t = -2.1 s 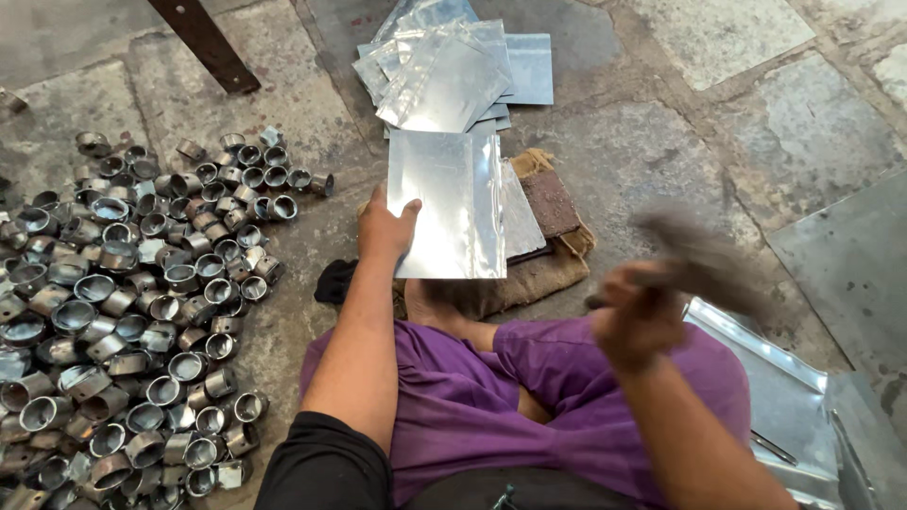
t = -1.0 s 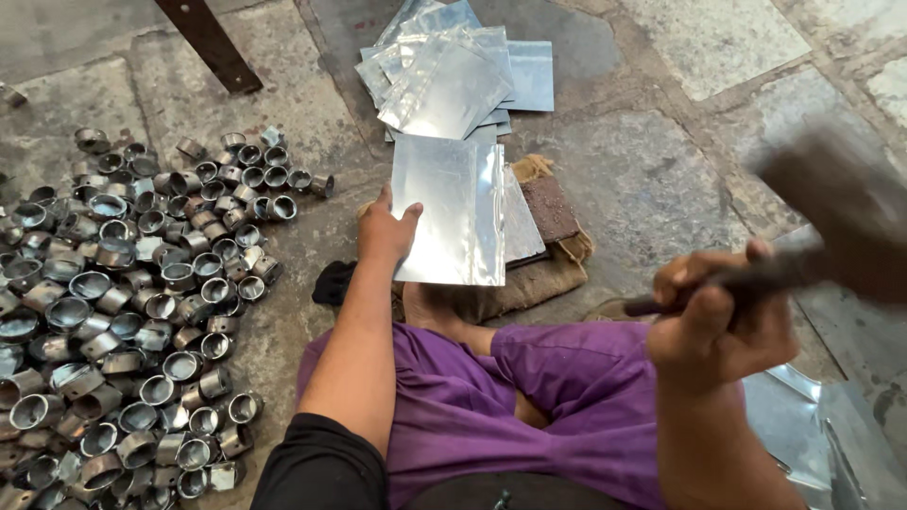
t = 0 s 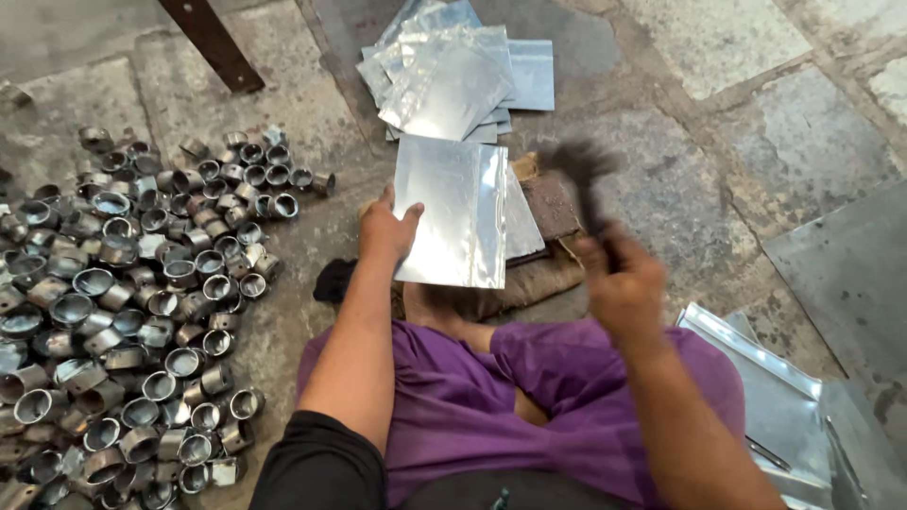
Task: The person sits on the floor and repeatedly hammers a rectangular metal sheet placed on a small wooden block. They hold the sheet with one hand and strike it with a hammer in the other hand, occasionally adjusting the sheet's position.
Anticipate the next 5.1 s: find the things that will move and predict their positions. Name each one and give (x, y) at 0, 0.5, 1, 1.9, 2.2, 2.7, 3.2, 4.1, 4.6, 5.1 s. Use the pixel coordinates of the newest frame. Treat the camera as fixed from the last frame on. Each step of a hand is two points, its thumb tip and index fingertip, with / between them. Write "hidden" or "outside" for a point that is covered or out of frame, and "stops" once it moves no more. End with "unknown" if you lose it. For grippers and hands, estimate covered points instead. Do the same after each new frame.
rectangular shiny metal sheet: (451, 211) (450, 213) (455, 215) (457, 222) (457, 220) (462, 227) (460, 225) (462, 231) stops
hammer: (590, 203) (534, 241) (571, 253) (636, 202) (586, 256) (763, 274) (750, 212) (531, 251) (698, 288) (788, 261)
right hand: (586, 247)/(600, 233) (542, 268)/(549, 246) (572, 273)/(582, 250) (620, 256)/(636, 225) (581, 275)/(586, 259) (638, 284)/(658, 249) (695, 262)/(705, 227) (558, 280)/(563, 255) (640, 300)/(649, 276) (675, 289)/(684, 258)

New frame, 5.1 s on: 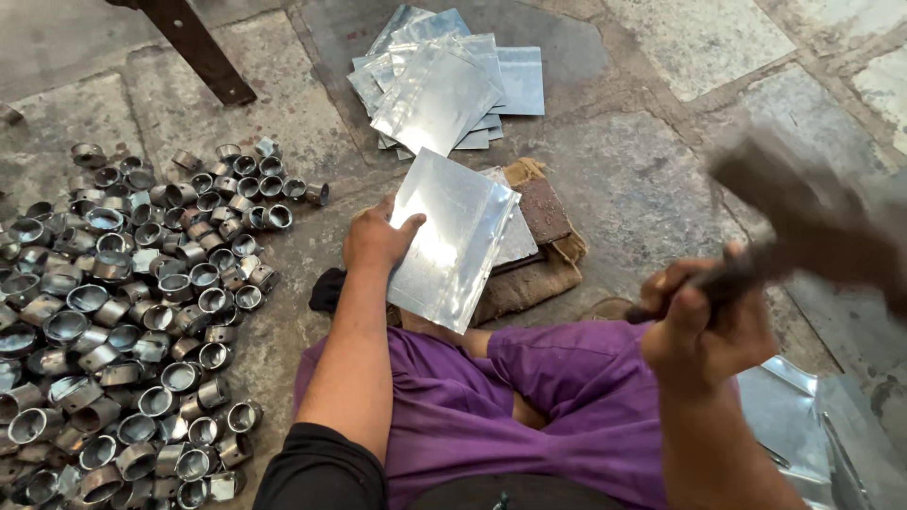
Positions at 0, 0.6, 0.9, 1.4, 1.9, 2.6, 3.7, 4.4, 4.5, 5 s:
rectangular shiny metal sheet: (452, 239) (452, 241) (444, 246) (449, 245) (448, 244) (446, 249) (442, 250) stops
hammer: (772, 258) (787, 240) (543, 241) (527, 260) (650, 285) (526, 257) (662, 281) (533, 260) (564, 228) (531, 256)
right hand: (662, 287)/(671, 257) (678, 281)/(697, 242) (557, 276)/(568, 253) (553, 283)/(558, 263) (608, 303)/(616, 277) (549, 282)/(556, 261) (618, 299)/(628, 267) (559, 289)/(562, 273) (570, 273)/(577, 258) (550, 292)/(554, 272)

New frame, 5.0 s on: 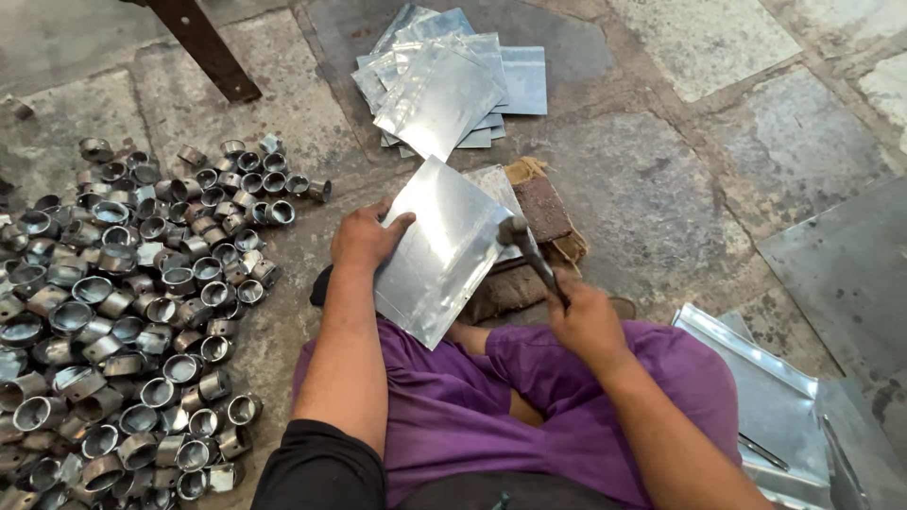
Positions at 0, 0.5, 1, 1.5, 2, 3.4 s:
hammer: (531, 254) (592, 261) (761, 275) (731, 221) (635, 176) (556, 225)
right hand: (550, 289)/(554, 269) (581, 289)/(598, 261) (651, 293)/(656, 265) (660, 284)/(671, 260) (626, 250)/(637, 223) (564, 260)/(572, 241)

